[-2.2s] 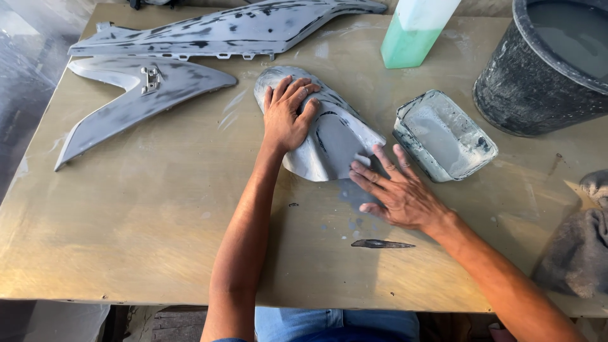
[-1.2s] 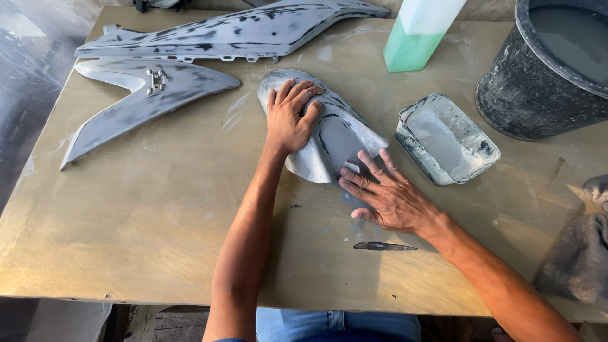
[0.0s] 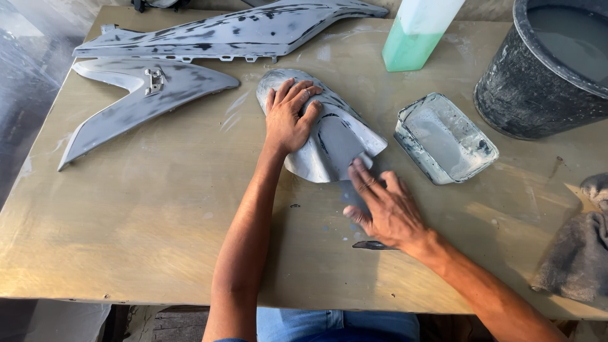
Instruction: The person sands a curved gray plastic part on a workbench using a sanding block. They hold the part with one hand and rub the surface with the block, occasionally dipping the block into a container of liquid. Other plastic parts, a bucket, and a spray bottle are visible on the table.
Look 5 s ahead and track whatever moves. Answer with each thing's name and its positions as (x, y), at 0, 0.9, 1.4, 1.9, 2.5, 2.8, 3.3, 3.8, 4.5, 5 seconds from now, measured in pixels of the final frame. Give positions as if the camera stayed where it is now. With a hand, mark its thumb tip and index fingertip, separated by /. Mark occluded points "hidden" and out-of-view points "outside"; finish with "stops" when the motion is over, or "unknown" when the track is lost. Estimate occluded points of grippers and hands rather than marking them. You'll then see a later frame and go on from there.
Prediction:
small folded sandpaper piece: (364, 161) (363, 155) (361, 159) (350, 165) (354, 159) (350, 151) (349, 156) (354, 166) (347, 148) (347, 148)
right hand: (348, 212)/(347, 171) (349, 205)/(349, 166) (349, 205)/(348, 168) (344, 213)/(341, 176) (345, 200)/(348, 162) (344, 192)/(347, 155) (338, 204)/(344, 162) (343, 207)/(349, 168) (337, 191)/(342, 152) (337, 194)/(343, 156)

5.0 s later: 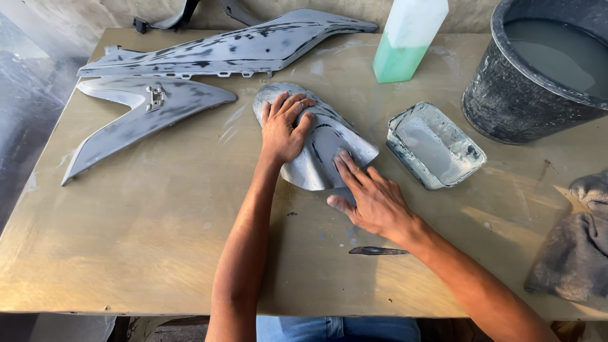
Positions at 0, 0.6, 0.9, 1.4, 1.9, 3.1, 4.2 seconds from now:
small folded sandpaper piece: (342, 155) (345, 175) (351, 163) (356, 173) (357, 174) (360, 145) (365, 155)
right hand: (333, 200)/(338, 162) (336, 217)/(339, 178) (340, 208)/(346, 169) (344, 215)/(349, 174) (346, 216)/(350, 175) (360, 148)/(363, 136) (363, 156)/(366, 142)

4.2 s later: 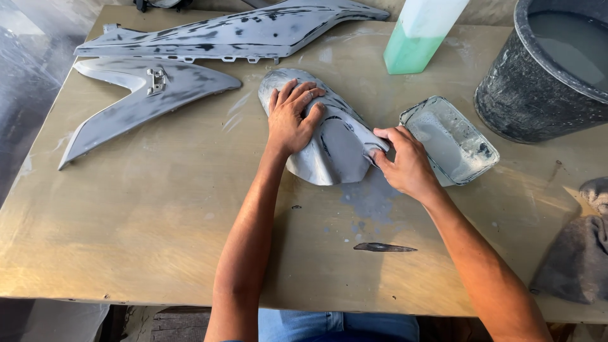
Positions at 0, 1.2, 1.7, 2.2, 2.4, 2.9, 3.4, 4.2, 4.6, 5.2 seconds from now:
small folded sandpaper piece: (374, 151) (420, 131) (389, 111) (371, 149) (359, 131) (361, 135) (362, 134) (371, 148) (368, 141) (373, 151)
right hand: (372, 152)/(376, 137) (427, 135)/(422, 135) (396, 114)/(387, 108) (371, 151)/(371, 129) (360, 136)/(372, 129) (361, 139)/(372, 131) (363, 138)/(371, 129) (369, 148)/(370, 131) (367, 144)/(371, 133) (369, 152)/(371, 135)

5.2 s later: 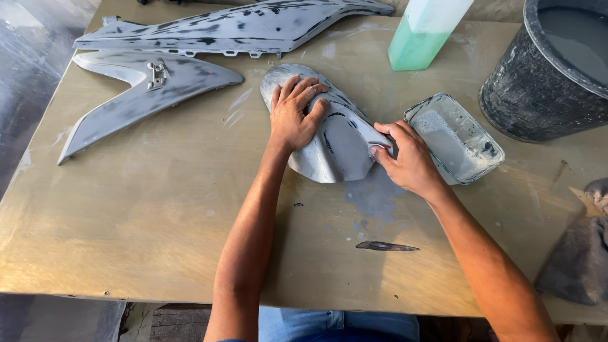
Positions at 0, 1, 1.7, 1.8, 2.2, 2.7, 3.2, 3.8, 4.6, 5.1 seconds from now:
small folded sandpaper piece: (378, 149) (376, 147) (362, 130) (366, 131) (373, 136) (378, 136) (384, 141) (377, 135) (365, 132) (355, 131)
right hand: (374, 150)/(376, 133) (372, 147)/(376, 131) (361, 131)/(377, 127) (364, 132)/(377, 126) (371, 139)/(379, 129) (376, 135)/(381, 131) (379, 139)/(381, 127) (373, 135)/(378, 128) (367, 136)/(366, 135) (344, 178)/(350, 138)

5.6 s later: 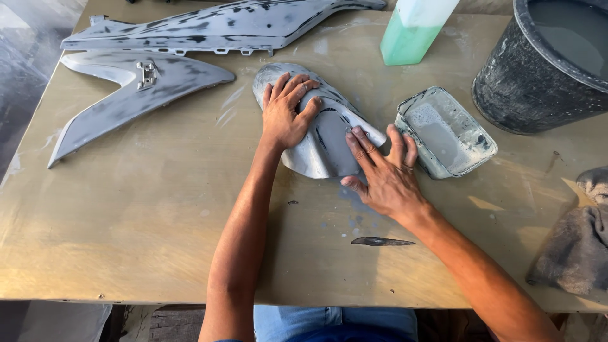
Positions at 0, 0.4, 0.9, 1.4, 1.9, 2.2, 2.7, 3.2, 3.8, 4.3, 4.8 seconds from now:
small folded sandpaper piece: (354, 133) (367, 139) (365, 128) (372, 139) (374, 142) (364, 133) (376, 137) (378, 140) (362, 132) stops
right hand: (340, 184)/(349, 138) (359, 185)/(364, 142) (351, 176)/(362, 133) (367, 141)/(369, 136) (370, 140)/(374, 126) (363, 132)/(370, 127) (373, 137)/(372, 128) (377, 140)/(374, 126) (359, 134)/(367, 117) (356, 129)/(366, 115) (359, 132)/(369, 111)

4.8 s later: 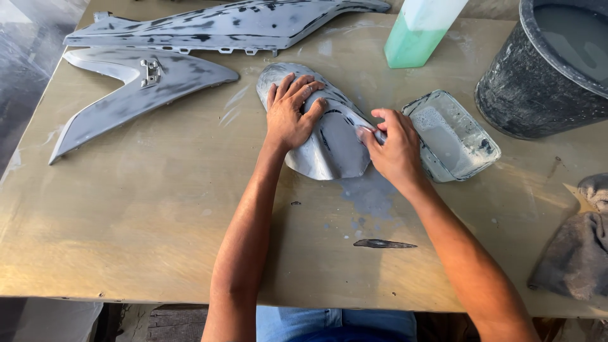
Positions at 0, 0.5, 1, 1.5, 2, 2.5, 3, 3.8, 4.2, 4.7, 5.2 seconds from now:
small folded sandpaper piece: (363, 132) (364, 130) (370, 132) (376, 137) (379, 141) (374, 154) (381, 155) (375, 142) (374, 141) (382, 146) (382, 144)
left hand: (324, 102)/(324, 87) (324, 103)/(324, 88) (325, 103)/(324, 88) (324, 103)/(324, 88) (324, 104)/(324, 89) (323, 103)/(323, 88) (323, 103)/(323, 88) (324, 108)/(322, 88) (322, 108)/(324, 95) (321, 115)/(326, 90) (320, 115)/(325, 92)
right hand: (364, 133)/(375, 112) (361, 134)/(374, 111) (370, 133)/(378, 119) (373, 134)/(379, 118) (376, 139)/(382, 123) (371, 146)/(388, 139) (381, 149)/(388, 147) (374, 140)/(381, 140) (377, 140)/(380, 140) (381, 143)/(386, 142) (380, 142)/(386, 144)

